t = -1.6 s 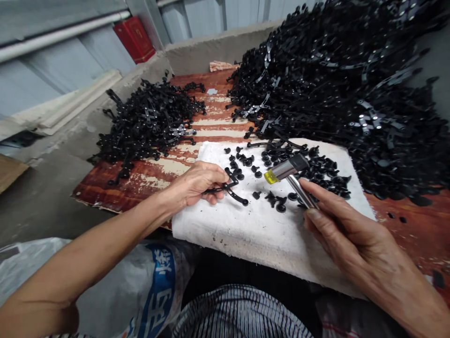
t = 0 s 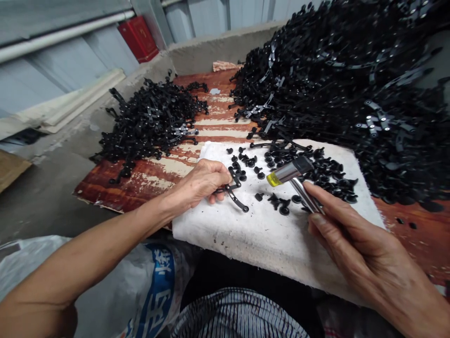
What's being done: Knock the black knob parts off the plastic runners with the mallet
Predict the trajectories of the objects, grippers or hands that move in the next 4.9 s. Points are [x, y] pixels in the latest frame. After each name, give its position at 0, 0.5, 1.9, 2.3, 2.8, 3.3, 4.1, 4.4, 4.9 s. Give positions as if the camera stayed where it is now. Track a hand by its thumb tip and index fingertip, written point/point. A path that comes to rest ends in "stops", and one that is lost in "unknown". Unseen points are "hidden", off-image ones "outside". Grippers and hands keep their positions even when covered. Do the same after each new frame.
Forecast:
yellow-tipped metal mallet: [309, 202] [295, 202] [266, 182] [268, 199] [263, 195] [309, 210] [287, 223] [311, 225] [312, 226]
black cross-shaped plastic runner: [228, 190] [227, 189] [225, 189] [232, 211] [226, 190] [222, 183] [220, 221] [225, 219] [229, 218]
left hand: [229, 181]/[230, 184] [230, 180]/[230, 184] [228, 182]/[228, 186] [242, 200]/[237, 206] [234, 184]/[234, 184] [234, 179]/[227, 177] [234, 205]/[224, 218] [241, 204]/[232, 217] [243, 203]/[235, 218]
right hand: [313, 220]/[300, 185] [300, 216]/[283, 184] [287, 196]/[263, 168] [254, 198]/[263, 202] [250, 196]/[263, 207] [295, 213]/[299, 221] [292, 233]/[276, 206] [312, 238]/[302, 217] [314, 241]/[303, 218]

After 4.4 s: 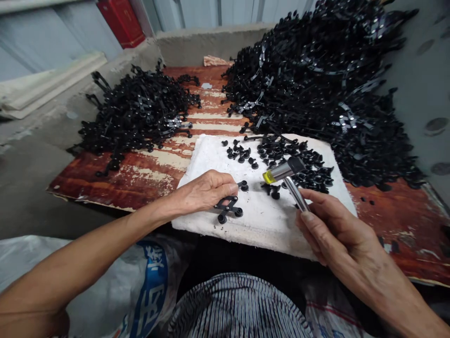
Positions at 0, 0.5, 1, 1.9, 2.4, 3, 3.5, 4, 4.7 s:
yellow-tipped metal mallet: [301, 203] [302, 204] [301, 205] [290, 199] [288, 199] [285, 198] [302, 194] [290, 187] [318, 187]
black cross-shaped plastic runner: [226, 204] [229, 203] [229, 203] [231, 202] [230, 202] [229, 202] [257, 193] [249, 189] [243, 174]
left hand: [240, 189]/[231, 202] [242, 188]/[235, 202] [241, 188]/[233, 202] [237, 188]/[227, 200] [236, 187]/[227, 199] [237, 188]/[225, 200] [240, 178]/[230, 190] [254, 182]/[248, 192] [253, 168]/[247, 175]
right hand: [302, 212]/[293, 197] [304, 215]/[293, 198] [301, 214]/[291, 198] [299, 215]/[280, 181] unknown

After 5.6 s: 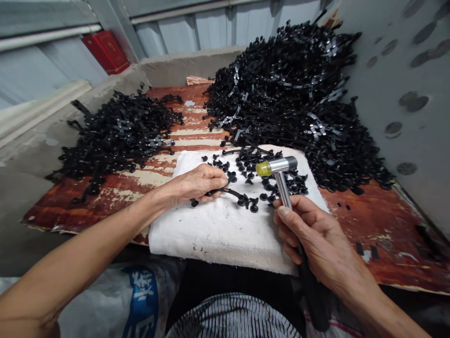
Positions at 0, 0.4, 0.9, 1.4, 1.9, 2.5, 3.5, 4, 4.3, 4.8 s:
yellow-tipped metal mallet: [286, 203] [287, 202] [288, 201] [288, 200] [288, 199] [286, 195] [260, 180] [270, 176] [280, 186] [282, 187]
right hand: [277, 207]/[275, 211] [277, 207]/[278, 214] [279, 205]/[277, 212] [278, 204]/[276, 211] [281, 203]/[278, 213] [290, 201]/[279, 225] [281, 193]/[253, 165] [279, 190]/[259, 161] [286, 193]/[271, 169] [285, 195]/[272, 171]

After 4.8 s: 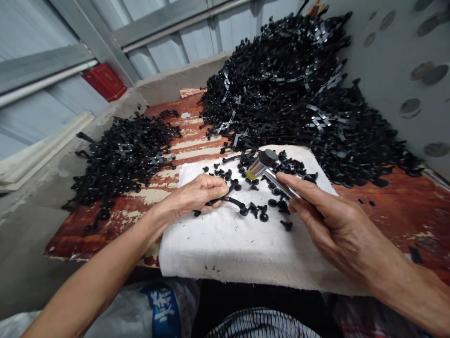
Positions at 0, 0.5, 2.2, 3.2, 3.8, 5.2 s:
yellow-tipped metal mallet: [290, 192] [288, 193] [266, 182] [360, 158] [348, 164] [351, 164]
curved black plastic runner: [236, 157] [236, 157] [236, 157] [236, 157] [236, 157] [255, 137]
left hand: [235, 191]/[222, 201] [236, 192]/[222, 201] [230, 193]/[213, 201] [135, 115]/[130, 112] [239, 197]/[244, 176] [255, 133]/[256, 123]
right hand: [295, 201]/[276, 176] [293, 200]/[275, 177] [290, 199]/[258, 172] [358, 153]/[334, 155] [337, 157]/[330, 156] [333, 160]/[329, 156]

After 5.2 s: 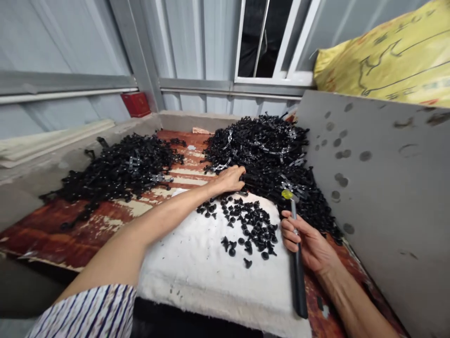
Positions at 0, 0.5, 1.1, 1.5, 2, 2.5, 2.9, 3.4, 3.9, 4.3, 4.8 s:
yellow-tipped metal mallet: [295, 225] [293, 222] [293, 224] [299, 226] [297, 225] [296, 225] [302, 225] [316, 232] [315, 243] [306, 242] [297, 240]
black cross-shaped plastic runner: hidden hidden hidden hidden [229, 189] [223, 183] [277, 220] [292, 214] [278, 215] [212, 253] [184, 233]
left hand: [241, 183]/[244, 175] [236, 194]/[234, 183] [228, 168]/[234, 167] unknown
right hand: [285, 219]/[284, 216] [285, 215]/[284, 211] [287, 217]/[285, 214] [290, 219]/[289, 214] [290, 220]/[287, 215] [293, 208]/[282, 206] [299, 210]/[287, 206] [310, 208]/[298, 203] [299, 232]/[296, 224] [293, 232]/[290, 227] [286, 232]/[284, 230]

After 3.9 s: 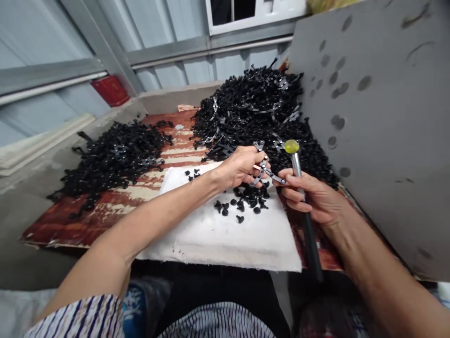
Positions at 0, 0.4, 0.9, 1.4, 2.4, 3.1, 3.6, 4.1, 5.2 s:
yellow-tipped metal mallet: [300, 187] [291, 188] [283, 188] [280, 186] stops
black cross-shaped plastic runner: [263, 168] [198, 212] [175, 203] [177, 196] [173, 199] [160, 207] [164, 196] [168, 200] [168, 207]
left hand: [266, 156]/[267, 159] [217, 199]/[214, 204] [187, 190]/[186, 196] [189, 184]/[186, 191] [187, 187]/[188, 194] [175, 194]/[177, 199] [181, 184]/[177, 189] [177, 192]/[174, 191] [175, 200]/[173, 188]
right hand: [283, 179]/[282, 174] [279, 181]/[276, 178] [272, 183]/[271, 183] [269, 184]/[270, 184] stops

